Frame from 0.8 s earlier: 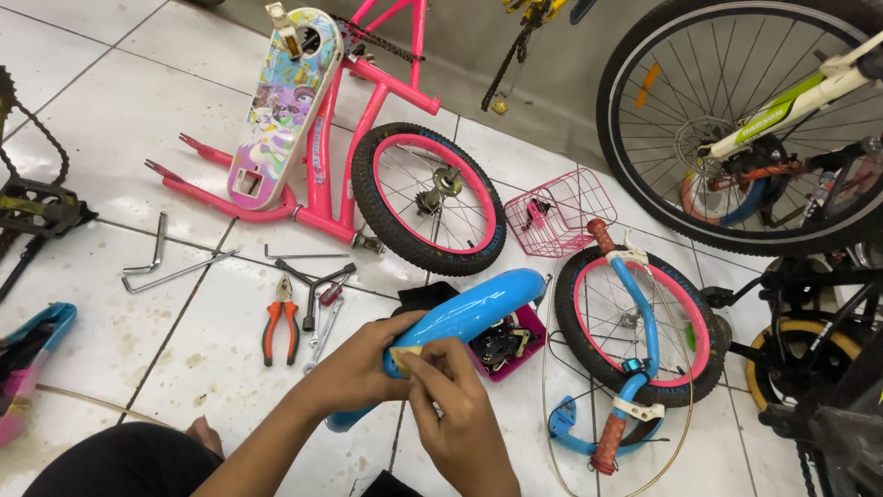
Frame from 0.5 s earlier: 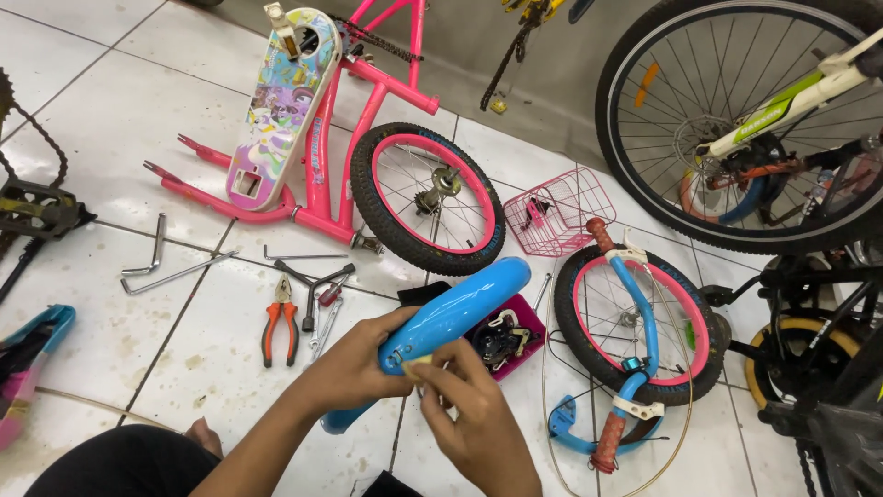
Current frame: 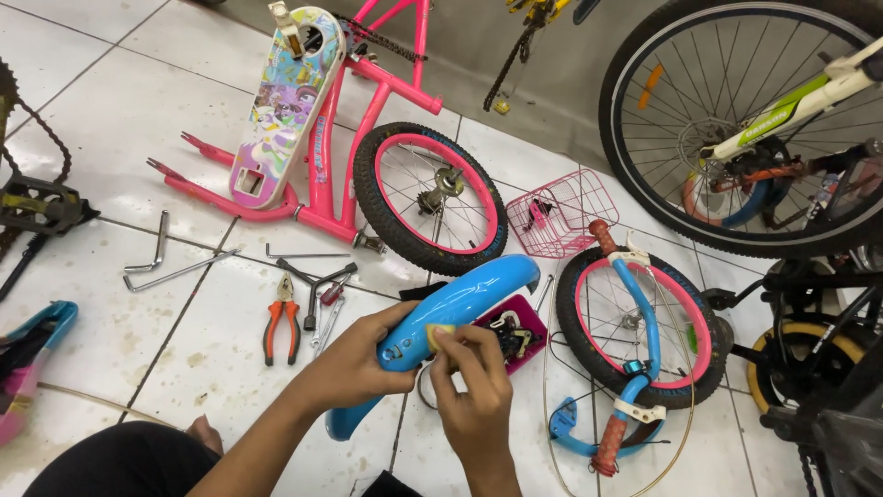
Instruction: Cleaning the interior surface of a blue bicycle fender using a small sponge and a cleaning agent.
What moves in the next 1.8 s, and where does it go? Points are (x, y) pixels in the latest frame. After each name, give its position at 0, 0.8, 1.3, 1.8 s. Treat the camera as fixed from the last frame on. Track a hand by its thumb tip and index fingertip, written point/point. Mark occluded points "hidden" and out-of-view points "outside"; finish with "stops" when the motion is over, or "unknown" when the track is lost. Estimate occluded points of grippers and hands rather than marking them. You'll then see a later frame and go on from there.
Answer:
blue bicycle fender: (429, 320) (425, 316) (389, 285) (406, 329)
small yellow sponge: (439, 335) (411, 346) (530, 355) (549, 372)
left hand: (410, 385)/(435, 313) (408, 382)/(428, 309) (322, 357)/(351, 279) (306, 367)/(357, 303)
right hand: (436, 362)/(430, 336) (421, 364)/(414, 340) (537, 355)/(528, 343) (533, 359)/(546, 331)

